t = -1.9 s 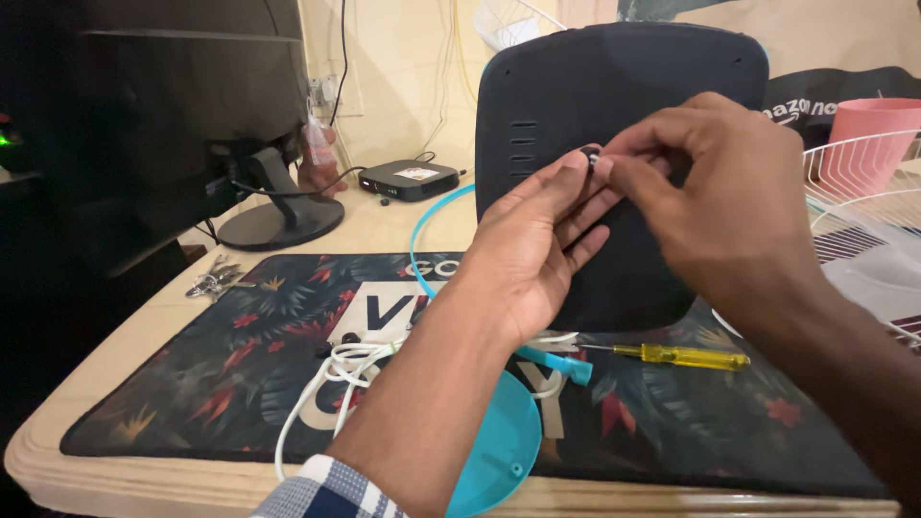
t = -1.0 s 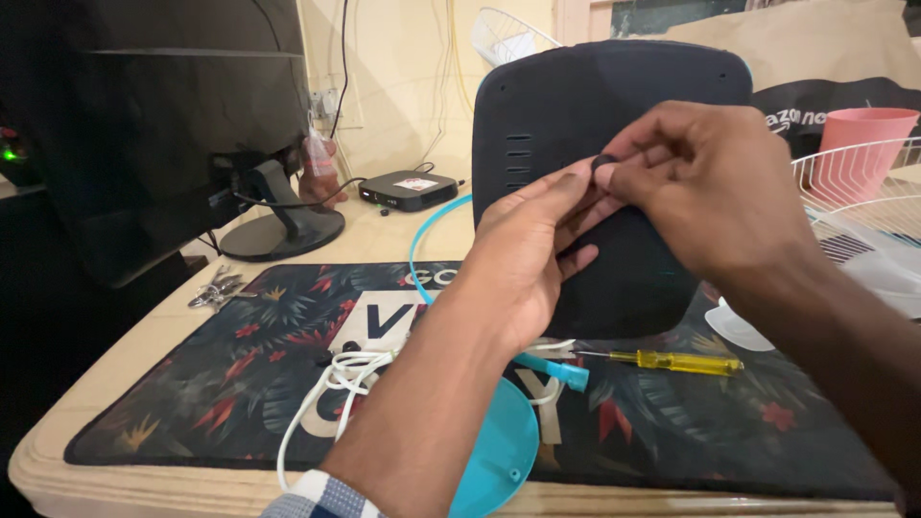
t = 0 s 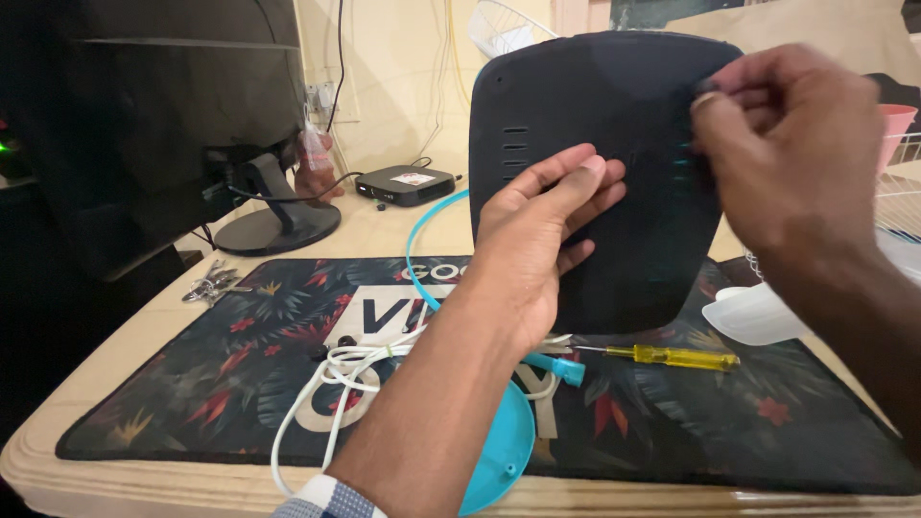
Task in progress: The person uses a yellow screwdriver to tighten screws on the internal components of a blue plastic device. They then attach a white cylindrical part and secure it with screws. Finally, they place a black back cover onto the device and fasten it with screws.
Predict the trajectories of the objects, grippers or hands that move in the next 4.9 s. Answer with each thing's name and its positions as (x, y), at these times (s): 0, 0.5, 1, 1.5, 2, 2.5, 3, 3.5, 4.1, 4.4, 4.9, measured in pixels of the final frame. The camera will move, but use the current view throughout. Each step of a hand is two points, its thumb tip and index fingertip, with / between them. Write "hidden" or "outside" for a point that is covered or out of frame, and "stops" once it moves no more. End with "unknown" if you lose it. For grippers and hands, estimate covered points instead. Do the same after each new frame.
yellow screwdriver: (668, 355) (668, 355) (668, 355) (668, 355) (668, 355) (668, 355) (668, 355) (668, 355) (668, 355) (656, 369) (769, 188)
screw with black rubber foot: (705, 89) (730, 70) (734, 73) (728, 71) (724, 71) (727, 78) (728, 79) (710, 70) (698, 71) stops
left hand: (596, 166)/(597, 153) (598, 172)/(594, 156) (601, 172)/(599, 156) (594, 173)/(594, 157) (545, 83)/(497, 46) (717, 85)/(660, 34) (706, 86)/(647, 38) (695, 80)/(639, 44) (689, 83)/(629, 41) (691, 83)/(633, 38) (684, 79)/(623, 36)
right hand: (709, 100)/(715, 99) (728, 80)/(744, 84) (726, 83)/(738, 87) (733, 79)/(745, 67) (737, 78)/(741, 68) (734, 80)/(743, 80) (736, 95)/(743, 89) (779, 193)/(780, 172) (683, 379)/(688, 359) (686, 392)/(679, 378) (787, 224)/(793, 236)

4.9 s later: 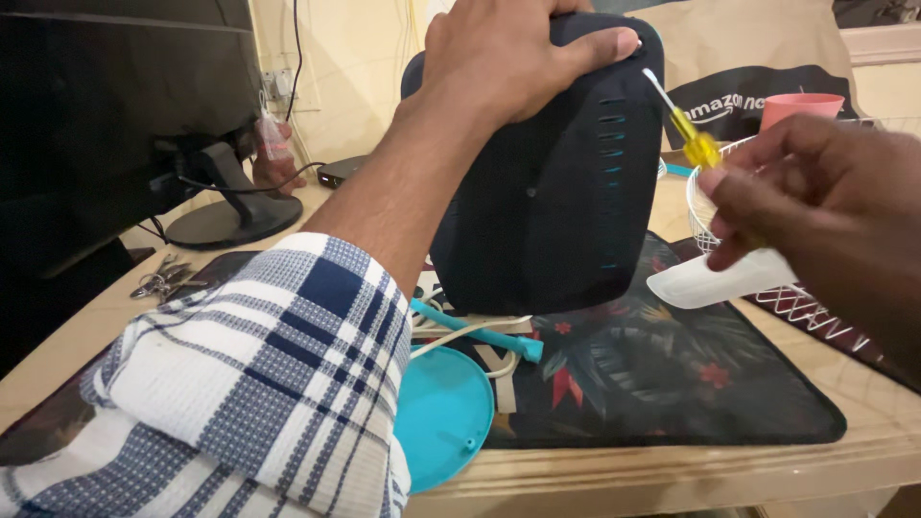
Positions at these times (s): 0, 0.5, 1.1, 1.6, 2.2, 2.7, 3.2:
yellow screwdriver: (704, 152) (721, 96) (714, 96) (721, 98) (716, 98) (715, 97) (739, 61)
left hand: (624, 49)/(569, 12) (625, 55)/(565, 18) (628, 54)/(557, 28) (629, 55)/(560, 18) stops
right hand: (718, 181)/(725, 195) (752, 102)/(722, 94) (744, 98)/(710, 84) (752, 90)/(720, 85) (750, 93)/(714, 90) (739, 91)/(719, 89) (697, 65)/(714, 53)

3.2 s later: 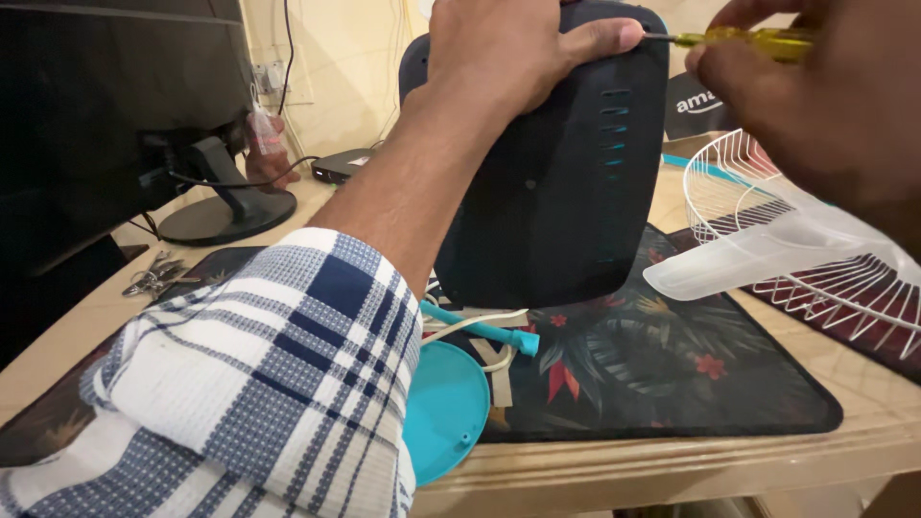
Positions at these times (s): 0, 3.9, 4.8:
yellow screwdriver: (741, 42) (730, 65) (728, 89)
left hand: (633, 41)/(559, 3) (636, 45)/(581, 5) (642, 43)/(580, 24)
right hand: (698, 47)/(716, 34) (718, 83)/(766, 64) (748, 38)/(740, 70)

